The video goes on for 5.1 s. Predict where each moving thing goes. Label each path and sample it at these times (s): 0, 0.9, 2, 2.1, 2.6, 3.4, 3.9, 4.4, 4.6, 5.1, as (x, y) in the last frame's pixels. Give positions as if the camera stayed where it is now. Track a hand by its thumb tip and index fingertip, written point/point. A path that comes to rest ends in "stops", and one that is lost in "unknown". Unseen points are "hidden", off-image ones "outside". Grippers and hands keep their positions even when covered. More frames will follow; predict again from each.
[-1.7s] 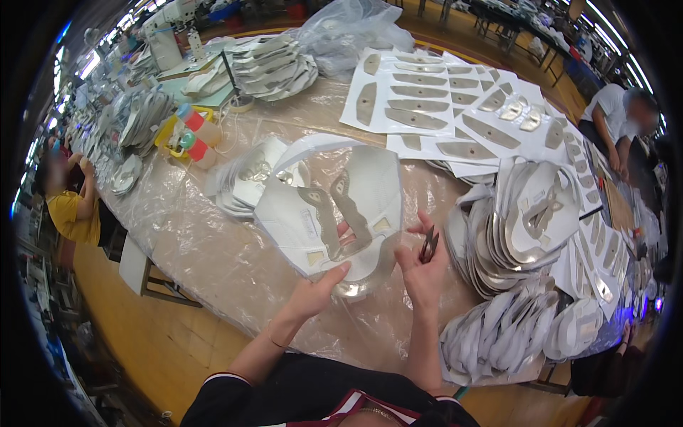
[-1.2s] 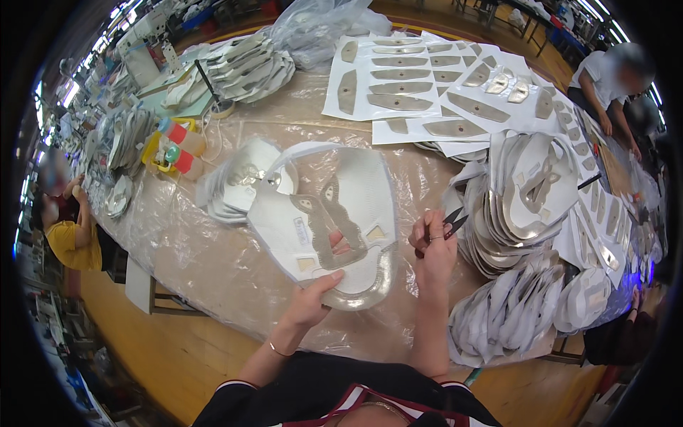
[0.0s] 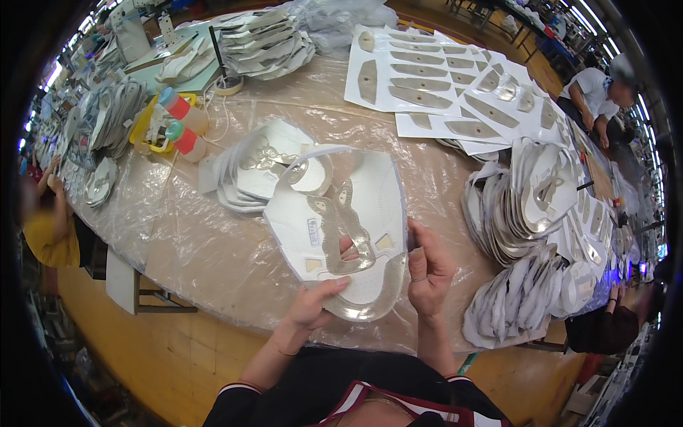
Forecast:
white and gold shoe upper: (341, 233) (347, 235) (346, 229) (345, 230) (353, 232) (355, 235) (359, 256) stops
thread snips: (412, 241) (417, 257) (429, 263) (423, 264) (423, 268) (425, 273) (447, 242) (450, 234) stops
left hand: (345, 283)/(347, 238) (350, 282)/(352, 239) (340, 280)/(344, 235) (340, 281)/(344, 236) (343, 285)/(352, 240) (342, 287)/(355, 242) (345, 308)/(357, 266) (348, 308)/(357, 269) stops
right hand: (409, 246)/(408, 226) (412, 261)/(409, 241) (426, 271)/(428, 249) (424, 274)/(425, 252) (431, 275)/(429, 258) (433, 279)/(429, 260) (444, 248)/(446, 222) (444, 244)/(454, 223) stops

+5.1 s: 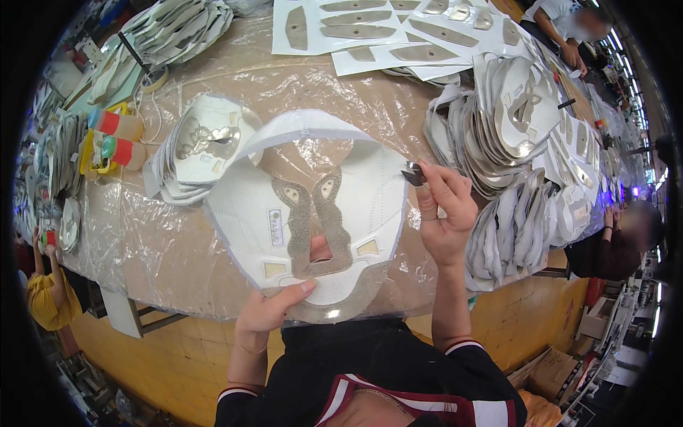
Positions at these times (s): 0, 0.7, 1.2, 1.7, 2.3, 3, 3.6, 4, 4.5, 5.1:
white and gold shoe upper: (314, 221) (313, 222) (318, 222) (341, 231) (332, 243) (330, 244) (331, 252) (327, 242) (333, 244) (339, 241)
thread snips: (414, 175) (409, 172) (426, 173) (402, 199) (362, 235) (363, 222) (381, 211) (395, 191) (382, 208) (387, 207)
left hand: (313, 287)/(317, 236) (310, 291)/(313, 238) (312, 283)/(315, 239) (330, 246)/(309, 214) (340, 223)/(347, 214) (346, 226)/(354, 219) (358, 227)/(338, 198) (352, 227)/(333, 197) (285, 252)/(280, 241) (193, 276)/(180, 269)
right hand: (414, 187)/(419, 162) (411, 183)/(412, 162) (420, 183)/(428, 161) (389, 212)/(383, 210) (365, 247)/(366, 220) (366, 233)/(364, 211) (386, 219)/(382, 204) (395, 198)/(392, 184) (373, 209)/(377, 188) (379, 207)/(382, 187)

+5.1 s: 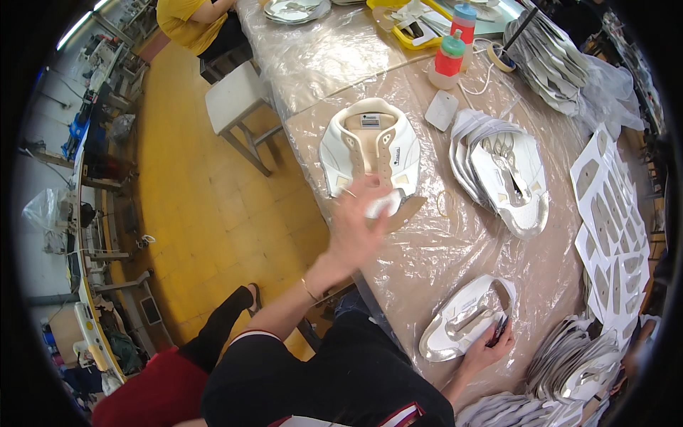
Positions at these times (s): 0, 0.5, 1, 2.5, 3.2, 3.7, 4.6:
thread snips: (497, 332) (501, 334) (499, 333) (494, 328) (521, 322) (515, 313) hidden
white and tan shoe upper: (369, 153) (377, 164) (429, 207) (379, 166) (397, 163) (412, 246) (298, 245)
curved tan strip: (401, 216) (401, 216) hidden (445, 236) (433, 249) stops
left hand: (383, 208)/(386, 192) (324, 120)/(342, 128) (419, 256)/(422, 161) (419, 253)/(420, 236) (366, 169)/(370, 156) (360, 292)/(350, 223) (301, 330)/(265, 285)
right hand: (495, 327)/(510, 320) (498, 329)/(513, 320) (495, 330)/(509, 322) (490, 324)/(506, 319) (504, 315)/(522, 302) (478, 308)/(521, 270) (342, 188)/(344, 178)

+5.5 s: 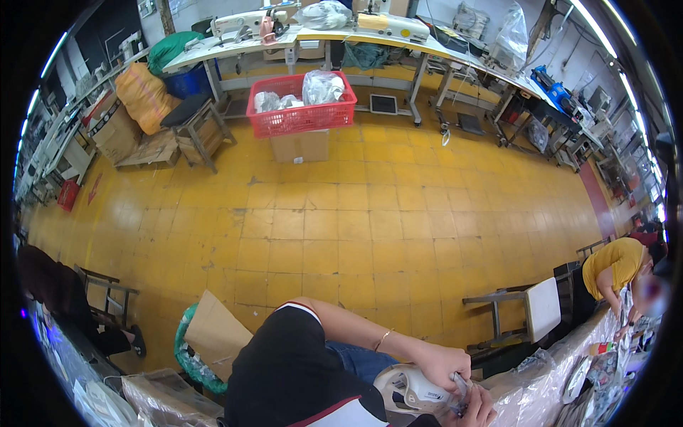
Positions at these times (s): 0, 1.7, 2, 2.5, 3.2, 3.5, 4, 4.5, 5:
white and tan shoe upper: (418, 390) (425, 404) (433, 410) (439, 413) (432, 412) (436, 413) (439, 410) (446, 413) (459, 418)
left hand: (452, 394)/(455, 388) (451, 417)/(446, 412) (455, 422)/(450, 419) (465, 421)/(458, 418) (453, 425)/(449, 420) (449, 424)/(448, 419) (445, 418)/(447, 412) (452, 419)/(455, 413) (449, 424)/(455, 419)
right hand: (458, 397)/(474, 387) outside outside outside outside outside outside outside outside

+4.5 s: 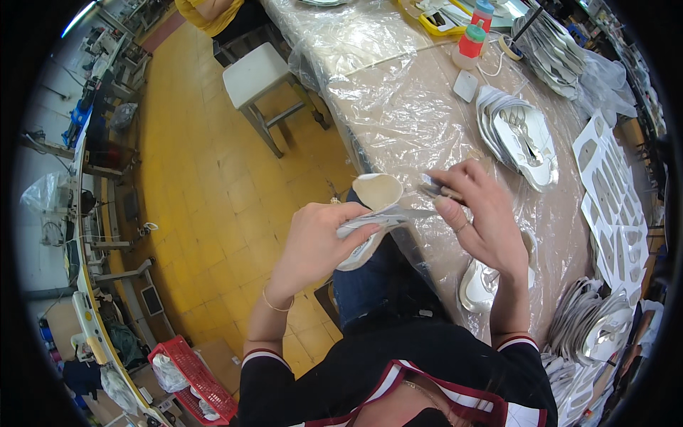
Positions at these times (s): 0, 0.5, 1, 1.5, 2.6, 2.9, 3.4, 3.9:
thread snips: (442, 191) (405, 214) (471, 174) (467, 186) (530, 197) (456, 175) hidden hidden
white and tan shoe upper: (368, 222) (371, 206) (373, 213) (374, 194) (408, 80) outside outside outside
curved tan strip: (479, 180) (479, 180) (479, 180) (479, 180) (495, 189) (445, 153) hidden hidden
left hand: (369, 226)/(363, 219) (378, 227)/(369, 220) (346, 198)/(351, 193) (321, 183)/(340, 177) (377, 39)/(388, 50) outside outside outside
right hand: (436, 205)/(439, 173) (406, 225)/(409, 211) (477, 164)/(453, 154) (431, 194)/(444, 168) (505, 174)/(499, 188) (445, 166)/(447, 184) (436, 183)/(437, 199) (438, 178)/(439, 195)

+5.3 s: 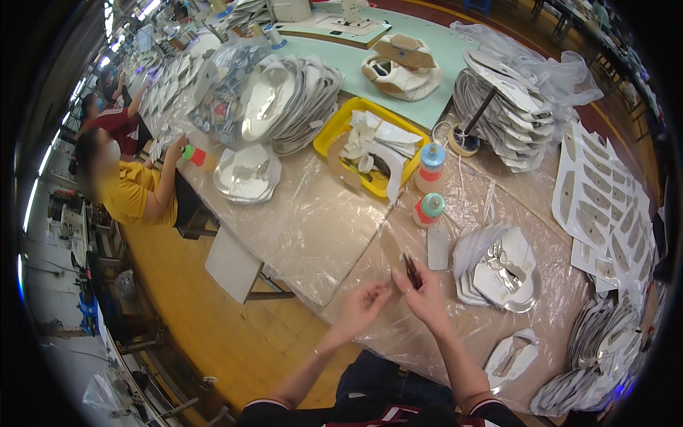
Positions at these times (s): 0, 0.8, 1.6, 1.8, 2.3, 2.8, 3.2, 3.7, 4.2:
white and gold shoe upper: (511, 358) (511, 358) (502, 343) (509, 348) (527, 333) (487, 369) (485, 371) (486, 368) (483, 362)
thread snips: (412, 272) (406, 340) (514, 371) (522, 379) (542, 368) (510, 377) (514, 371) (511, 375) (507, 378)
curved tan strip: (392, 256) (312, 144) hidden hidden hidden hidden hidden hidden hidden
left hand: (385, 294)/(387, 286) (307, 146)/(303, 136) (466, 353)/(465, 335) (477, 367)/(484, 344) (510, 347)/(512, 325) (479, 378)/(482, 373) (483, 377)/(482, 374) (481, 374)/(482, 371) outside
right hand: (399, 273)/(400, 272) (406, 347)/(408, 338) (506, 365)/(501, 370) (516, 370)/(511, 370) (536, 360)/(535, 356) (505, 376)/(503, 372) stops

